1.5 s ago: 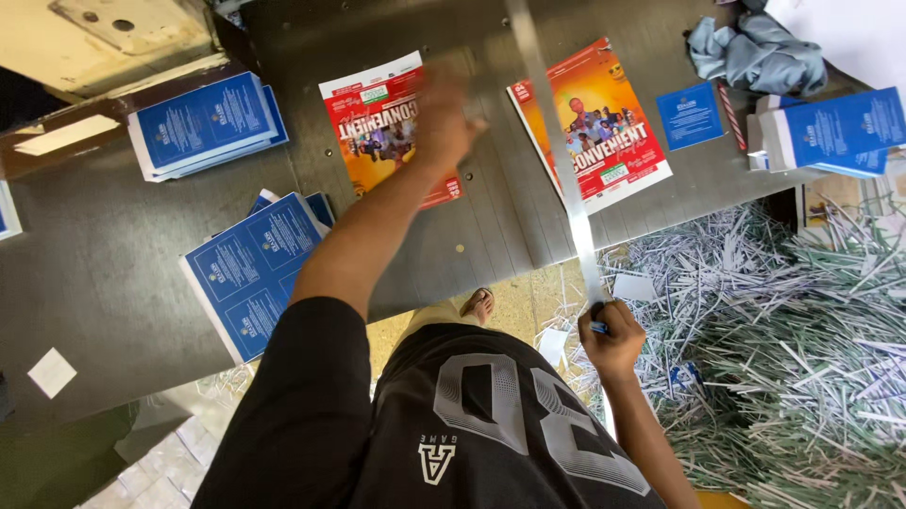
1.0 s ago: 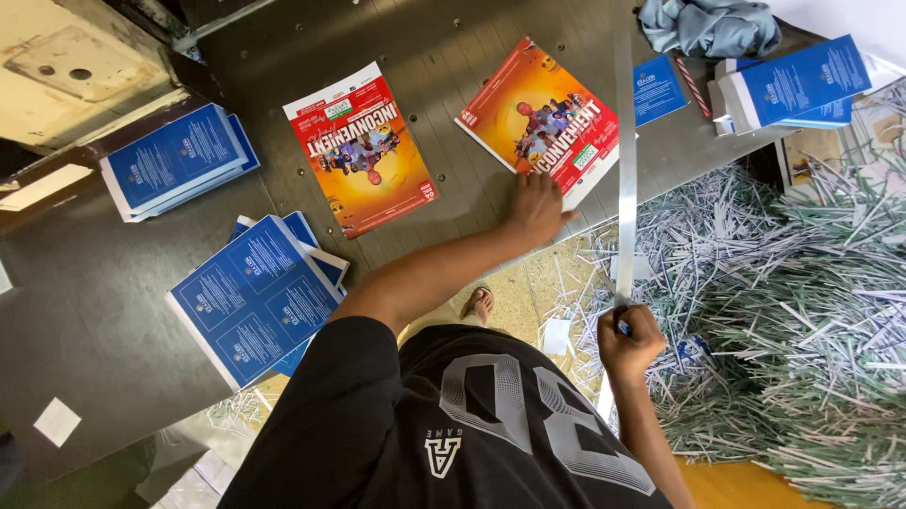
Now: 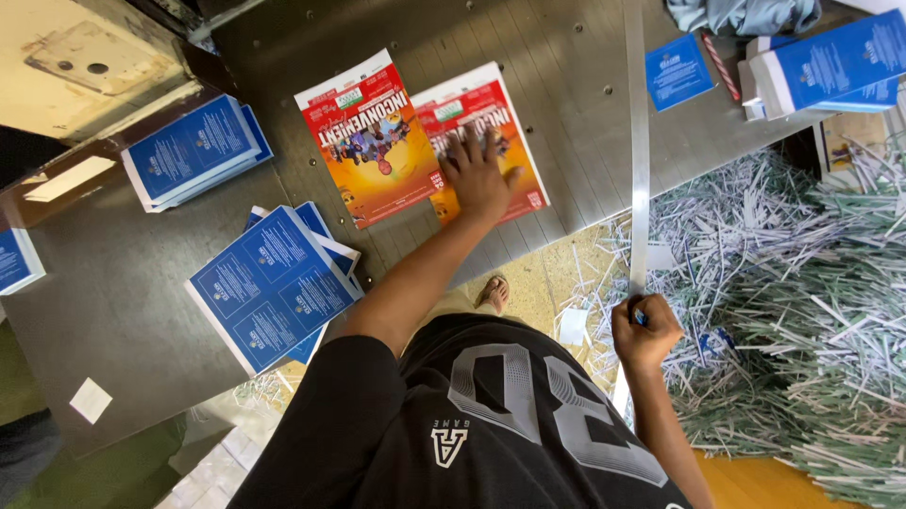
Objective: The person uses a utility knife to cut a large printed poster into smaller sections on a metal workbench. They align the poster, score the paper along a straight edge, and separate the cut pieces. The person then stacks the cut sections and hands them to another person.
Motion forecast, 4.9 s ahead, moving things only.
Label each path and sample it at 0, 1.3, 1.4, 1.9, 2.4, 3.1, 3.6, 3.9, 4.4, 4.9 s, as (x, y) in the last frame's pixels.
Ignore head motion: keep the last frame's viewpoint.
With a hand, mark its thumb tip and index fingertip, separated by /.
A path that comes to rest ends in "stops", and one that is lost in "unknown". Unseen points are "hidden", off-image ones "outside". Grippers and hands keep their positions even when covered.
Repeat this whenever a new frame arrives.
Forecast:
long steel ruler: (640, 177) (520, 167) (512, 166) (515, 170) (517, 172) (525, 190) stops
blue utility knife: (638, 312) (566, 281) (559, 276) (562, 241) (566, 238) (568, 239) (567, 239) (567, 239) stops
left hand: (517, 171)/(487, 131) (480, 126)/(471, 94) (477, 125)/(474, 93) (510, 139)/(475, 78) (509, 140)/(478, 82) (511, 151)/(482, 83) stops
right hand: (633, 302)/(632, 321) (558, 274)/(573, 256) (551, 271)/(566, 254) (549, 242)/(558, 258) (549, 240)/(563, 255) (549, 241)/(563, 257) (549, 242)/(564, 257) (550, 241)/(563, 257) (550, 242)/(566, 258) (553, 239)/(572, 256)

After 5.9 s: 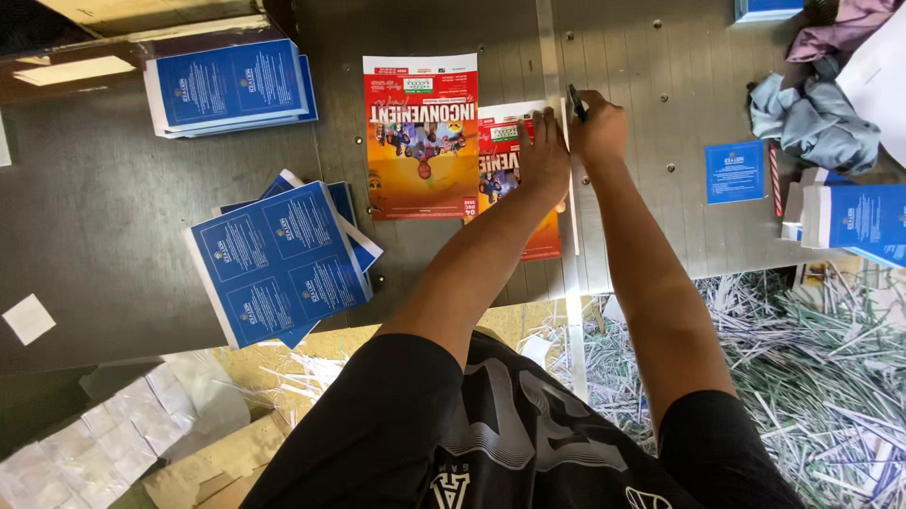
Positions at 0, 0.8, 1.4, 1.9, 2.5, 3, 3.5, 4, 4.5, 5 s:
blue utility knife: (578, 105) (568, 114) (575, 162) (584, 253) (605, 186) (567, 107) (571, 127) (581, 228) (600, 261) (572, 106)
left hand: (557, 195)/(558, 118) (562, 214)/(564, 118) stops
right hand: (587, 121)/(577, 96) (565, 126)/(565, 114) (575, 169)/(569, 162) (592, 271)/(579, 248) (609, 203)/(602, 174) (565, 111)/(568, 114) (565, 125)/(567, 128) (585, 239)/(577, 224) (606, 272)/(596, 253) (585, 118)/(572, 102)

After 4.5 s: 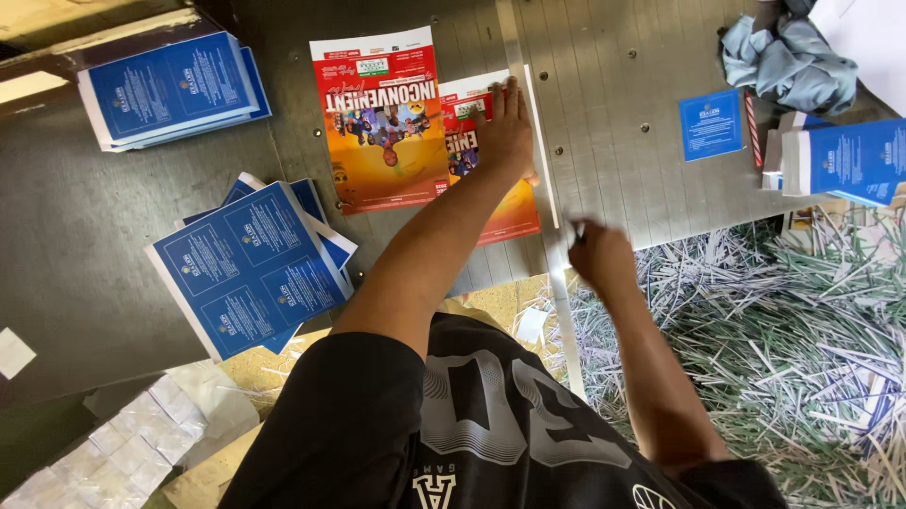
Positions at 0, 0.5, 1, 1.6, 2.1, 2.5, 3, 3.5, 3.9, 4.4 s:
red and orange poster stack: (484, 158) (484, 158) (484, 158) (484, 158) (484, 158) (494, 160) (513, 199) (566, 198) (418, 143) (425, 145)
long steel ruler: (537, 167) (537, 167) (537, 167) (537, 167) (537, 167) (546, 174) (616, 157) (637, 155) (637, 127) (636, 133)
blue utility knife: (578, 233) (537, 75) (539, 105) (573, 266) (563, 250) (566, 284) (626, 273) (674, 277) (612, 236) (649, 180)
left hand: (535, 190)/(519, 88) (536, 189)/(521, 89) (537, 188)/(524, 91) (539, 186)/(525, 86) (540, 184)/(524, 85) (545, 184)/(505, 106) (518, 311)/(540, 231) (521, 279)/(548, 242) (467, 229)/(464, 179) (405, 135)/(326, 100)
right hand: (585, 243)/(574, 224) (550, 85)/(536, 69) (538, 110)/(541, 119) (583, 285)/(577, 266) (573, 263)/(568, 227) (542, 296)/(581, 274) (621, 267)/(632, 260) (660, 258)/(689, 261) (606, 243)/(625, 229) (526, 181)/(542, 161)

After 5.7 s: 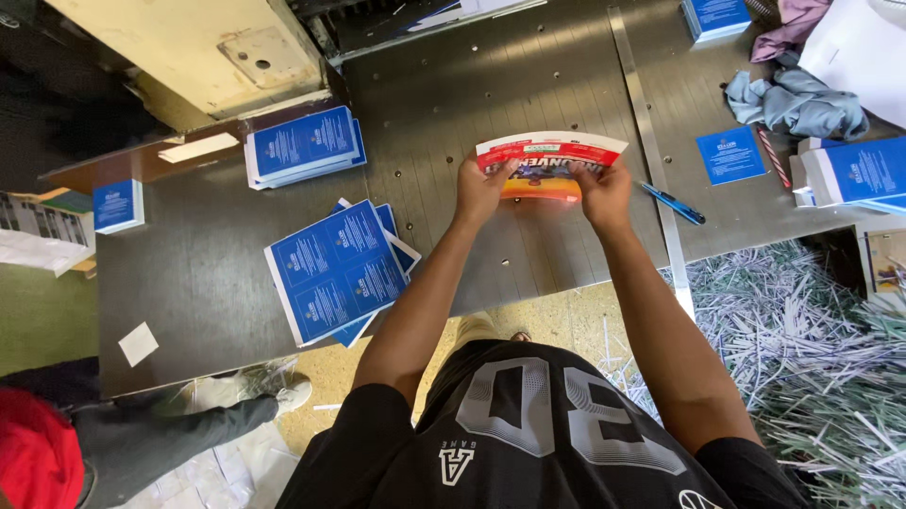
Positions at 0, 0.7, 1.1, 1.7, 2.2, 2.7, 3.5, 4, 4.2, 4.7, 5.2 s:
red and orange poster stack: (546, 165) (505, 174) (303, 193) (184, 273) (174, 284) (184, 280) (188, 278) (196, 274) (190, 276) (316, 247) (431, 283)
left hand: (516, 165)/(503, 155) (466, 215)/(458, 202) (309, 257)/(292, 250) (199, 331)/(197, 345) (188, 332)/(187, 325) (198, 327)/(193, 320) (200, 325)/(194, 318) (202, 323)/(201, 325) (201, 324)/(193, 317) (269, 300)/(264, 276) (389, 274)/(394, 254)
right hand: (563, 163)/(575, 153) (519, 189)/(530, 177) (549, 212)/(556, 220) (553, 233)/(564, 243) (555, 235)/(563, 243) (558, 237)/(564, 246) (557, 237)/(564, 246) (557, 236)/(564, 246) (555, 236)/(565, 246) (532, 219)/(546, 223) (484, 271)/(490, 263)

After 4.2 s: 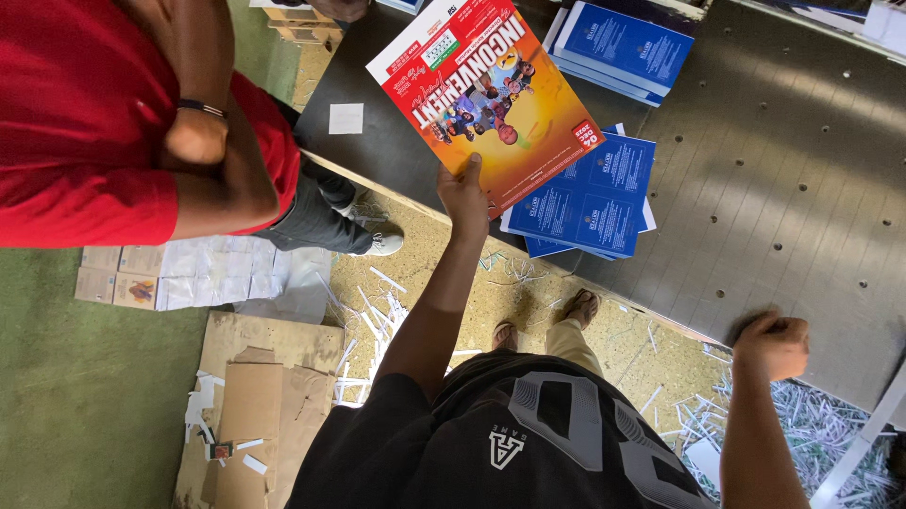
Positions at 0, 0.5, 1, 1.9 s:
red and orange poster stack: (486, 105) (641, 168) (710, 279) outside
left hand: (475, 155)/(459, 142) (562, 182)/(571, 157) (675, 242)/(684, 226) (893, 273)/(869, 273)
right hand: (778, 313)/(781, 328) (791, 286)/(798, 298) (793, 312)/(801, 309) outside

